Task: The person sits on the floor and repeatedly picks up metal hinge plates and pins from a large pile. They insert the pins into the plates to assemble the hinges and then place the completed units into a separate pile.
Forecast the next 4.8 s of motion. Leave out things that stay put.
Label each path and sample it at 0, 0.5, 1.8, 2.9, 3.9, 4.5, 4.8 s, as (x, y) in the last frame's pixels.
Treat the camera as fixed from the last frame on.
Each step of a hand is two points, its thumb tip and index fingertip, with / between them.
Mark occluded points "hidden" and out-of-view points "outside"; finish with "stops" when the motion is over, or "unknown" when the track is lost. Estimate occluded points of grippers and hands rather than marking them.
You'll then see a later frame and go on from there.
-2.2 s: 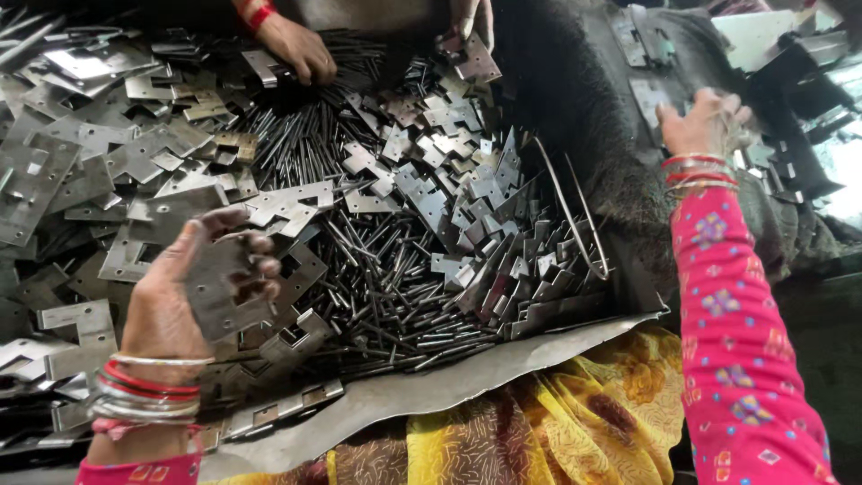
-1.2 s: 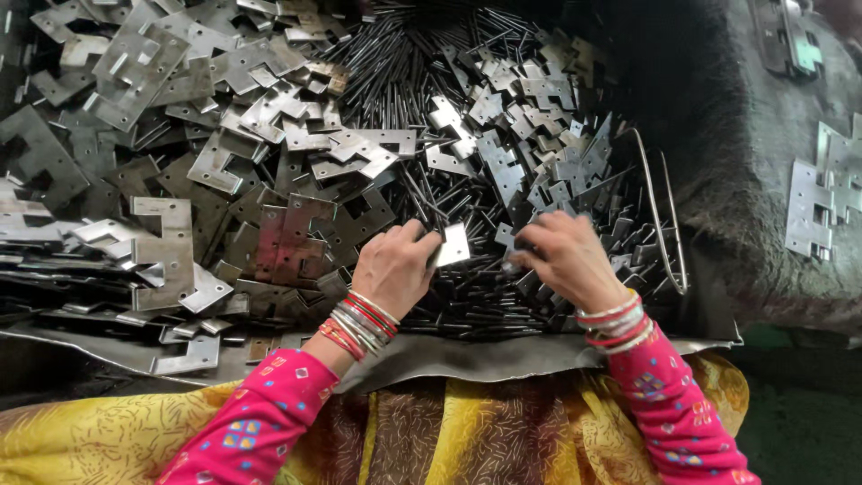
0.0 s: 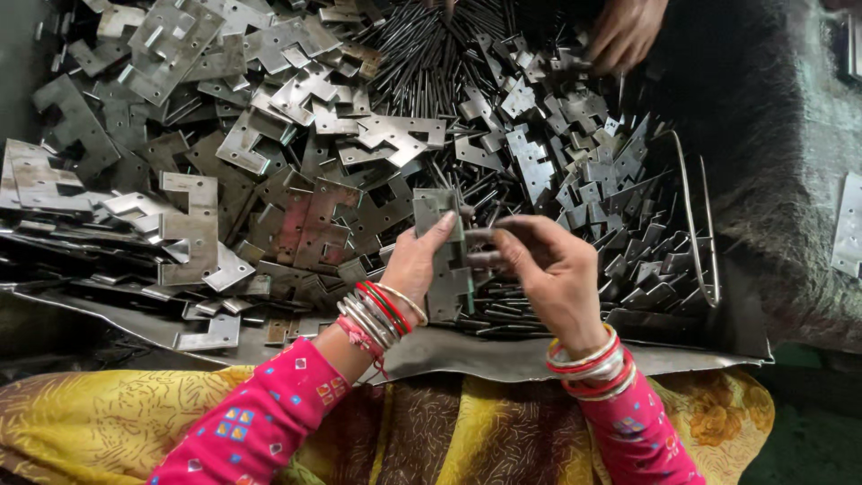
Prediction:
wide notched steel hinge plate: (439, 256) (493, 227) (839, 133) (843, 132) (843, 132) (843, 132) hidden
wide notched steel hinge plate: hidden hidden (358, 221) (416, 257) (441, 263) (443, 259) (462, 254)
narrow steel hinge plate: hidden hidden hidden (596, 192) (543, 238) (546, 263) (493, 290)
left hand: (448, 213)/(471, 216) (414, 220)/(393, 226) (355, 134)/(399, 155) (443, 258)/(442, 250) (464, 233)/(471, 231) (462, 244)/(466, 233) (490, 270)/(493, 251)
right hand: (500, 238)/(494, 223) (530, 234)/(524, 211) outside (587, 184)/(601, 190) (607, 234)/(601, 224) (608, 244)/(604, 238) (513, 261)/(513, 252)

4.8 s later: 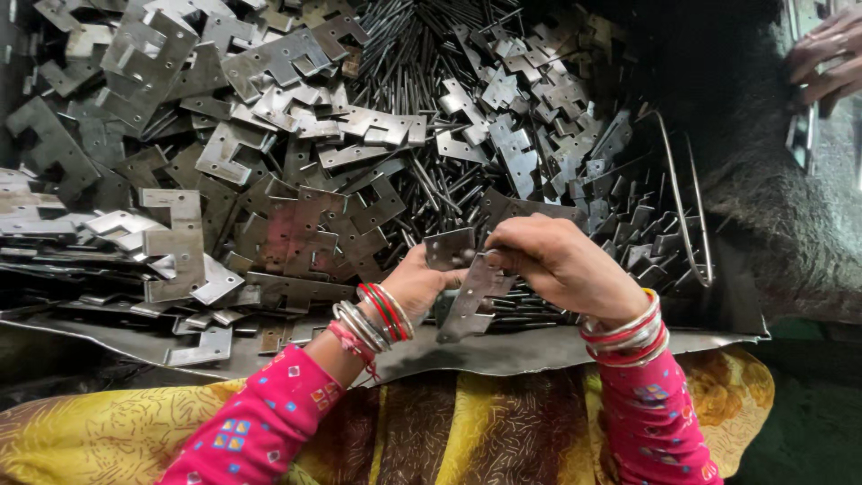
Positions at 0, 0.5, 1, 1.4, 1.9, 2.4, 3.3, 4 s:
wide notched steel hinge plate: (448, 256) (445, 273) (437, 275) (436, 258) (441, 266) (500, 250) (860, 128) (846, 134)
narrow steel hinge plate: (478, 294) (514, 303) (451, 278) hidden hidden hidden hidden hidden
left hand: (478, 271)/(481, 252) (470, 257)/(472, 240) (400, 201)/(460, 235) (387, 197)/(451, 217) (399, 198)/(449, 217) (399, 201)/(381, 196) (375, 246)/(348, 213) (377, 211)/(375, 196)
right hand: (497, 263)/(497, 255) (541, 264)/(536, 263) (488, 234)/(486, 213) (459, 311)/(460, 252) (481, 294)/(475, 256) (513, 263)/(507, 245) (810, 155)/(841, 145) (553, 223)/(567, 197)

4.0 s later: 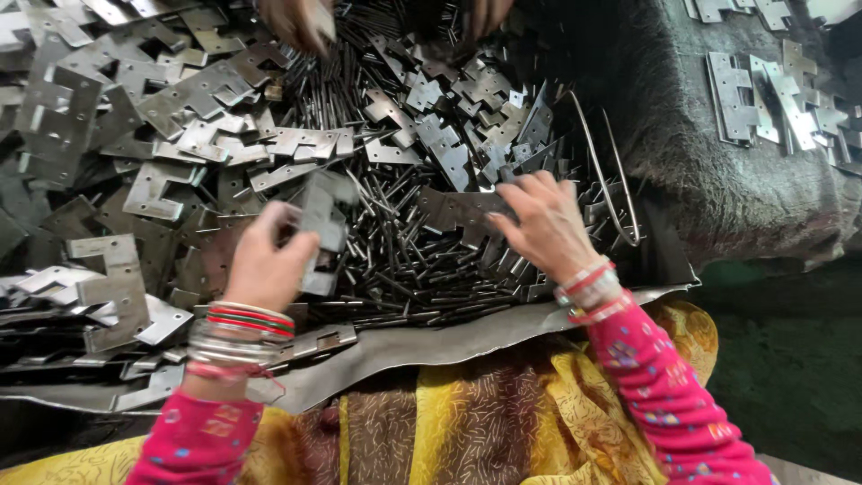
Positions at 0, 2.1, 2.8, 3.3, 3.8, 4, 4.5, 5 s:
wide notched steel hinge plate: (321, 232) (413, 215) (397, 272) (723, 68) (735, 74) (735, 74) hidden hidden
rusty brown hinge plate: (461, 213) (461, 213) (461, 213) (461, 213) (461, 213) (472, 223) (467, 220) (470, 234)
wide notched steel hinge plate: hidden hidden hidden (260, 185) (383, 283) (373, 307) (328, 265) (235, 220)
left hand: (314, 235)/(311, 220) (376, 227)/(396, 267) (259, 228)/(243, 210) (183, 138)/(188, 146) (382, 243)/(388, 264) (392, 248)/(407, 287) (352, 255)/(362, 253) (281, 178)/(303, 181)
right hand: (492, 219)/(501, 191) (427, 265)/(427, 237) (428, 272)/(423, 249) (737, 70)/(751, 52) (549, 165)/(560, 150) (481, 230)/(487, 217) (479, 210)/(487, 194) (481, 237)/(483, 214)

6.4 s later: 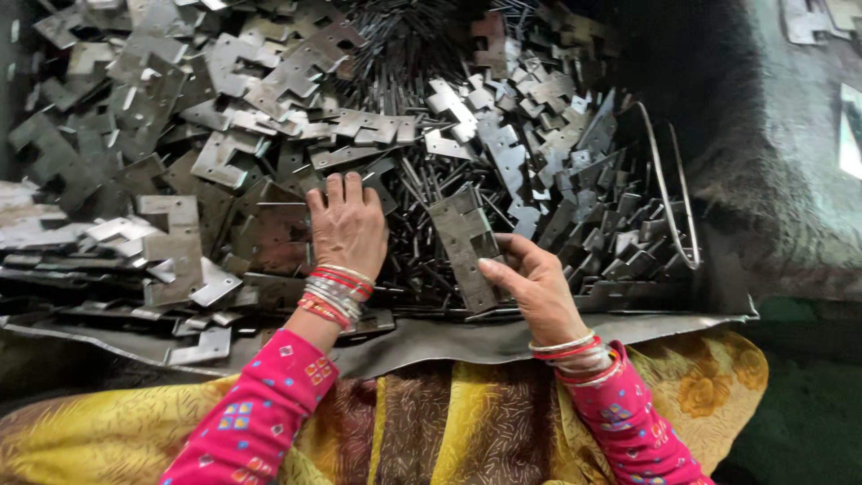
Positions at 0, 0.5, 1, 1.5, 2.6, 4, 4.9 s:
wide notched steel hinge plate: (465, 249) (639, 183) (825, 90) (847, 90) hidden hidden hidden
wide notched steel hinge plate: hidden (453, 181) (307, 102) (473, 235) (272, 116) (474, 219) (827, 88)
left hand: (375, 213)/(364, 202) (357, 160)/(374, 171) (269, 111)/(273, 93) (451, 232)/(477, 208) (329, 126)/(331, 122) (291, 220)/(277, 209) (448, 210)/(469, 236)
right hand: (486, 263)/(481, 245) (578, 221)/(579, 206) (845, 97)/outside (535, 161)/(565, 157) (491, 202)/(508, 159) (493, 229)/(488, 217) (670, 117)/(685, 117)

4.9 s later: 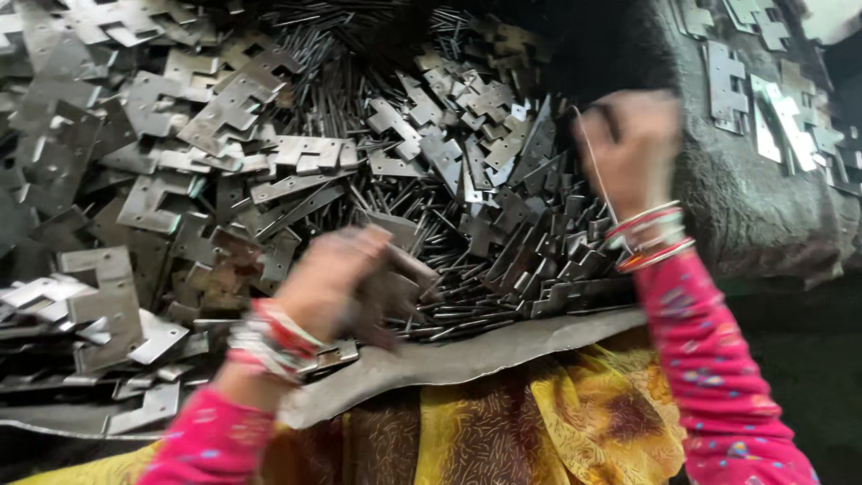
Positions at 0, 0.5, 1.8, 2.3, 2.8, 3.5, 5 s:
wide notched steel hinge plate: (391, 276) (279, 215) (360, 270) (364, 284) (408, 272) (722, 64) hidden
narrow steel hinge plate: hidden (467, 150) (452, 266) (378, 287) hidden hidden hidden
wide notched steel hinge plate: hidden hidden hidden hidden hidden (165, 175) (315, 247)
left hand: (380, 240)/(408, 262) (286, 196)/(319, 193) (371, 244)/(386, 237) (365, 242)/(386, 237) (350, 235)/(323, 243) (145, 112)/(187, 124) (331, 245)/(335, 238)
right hand: (591, 122)/(604, 121) (468, 188)/(478, 186) (458, 213)/(468, 190) (426, 265)/(420, 249) (436, 278)/(426, 258) (743, 69)/(757, 57) (480, 215)/(467, 193)

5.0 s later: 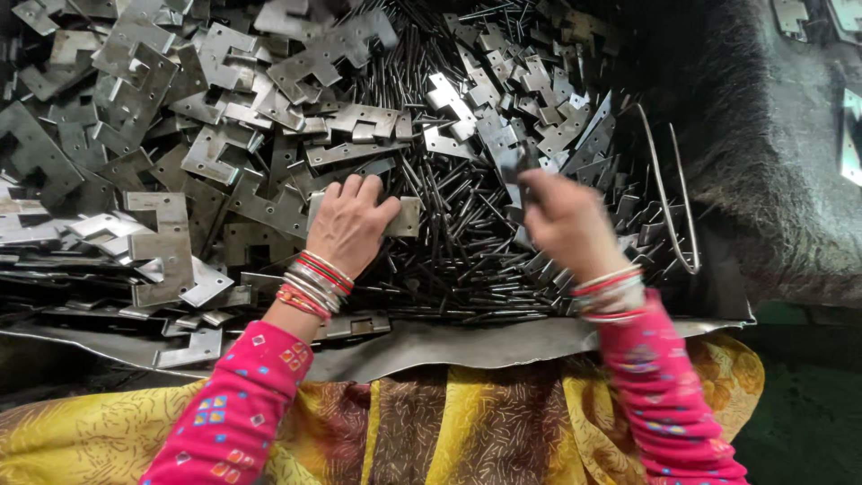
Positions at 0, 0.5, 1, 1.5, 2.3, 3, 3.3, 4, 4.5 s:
wide notched steel hinge plate: (370, 216) (337, 190) (397, 245) (489, 207) (824, 91) hidden hidden hidden hidden
narrow steel hinge plate: (525, 186) (508, 196) (414, 247) hidden hidden hidden hidden hidden hidden
wide notched steel hinge plate: hidden hidden hidden hidden hidden hidden hidden (366, 200) (379, 180)
narrow steel hinge plate: hidden hidden hidden hidden hidden hidden hidden (440, 210) (564, 183)
left hand: (382, 217)/(387, 210) (344, 148)/(365, 155) (394, 192)/(425, 198) (306, 196)/(308, 192) (297, 217)/(302, 198) (334, 186)/(297, 166) (361, 198)/(334, 144) (367, 240)/(343, 198) (371, 195)/(359, 194)
right hand: (533, 206)/(523, 182) (519, 192)/(523, 172) (461, 216)/(460, 194) (507, 226)/(502, 207) (694, 139)/(716, 131) (498, 179)/(508, 173) (484, 193)/(500, 178) (448, 228)/(447, 207) (583, 134)/(568, 136)

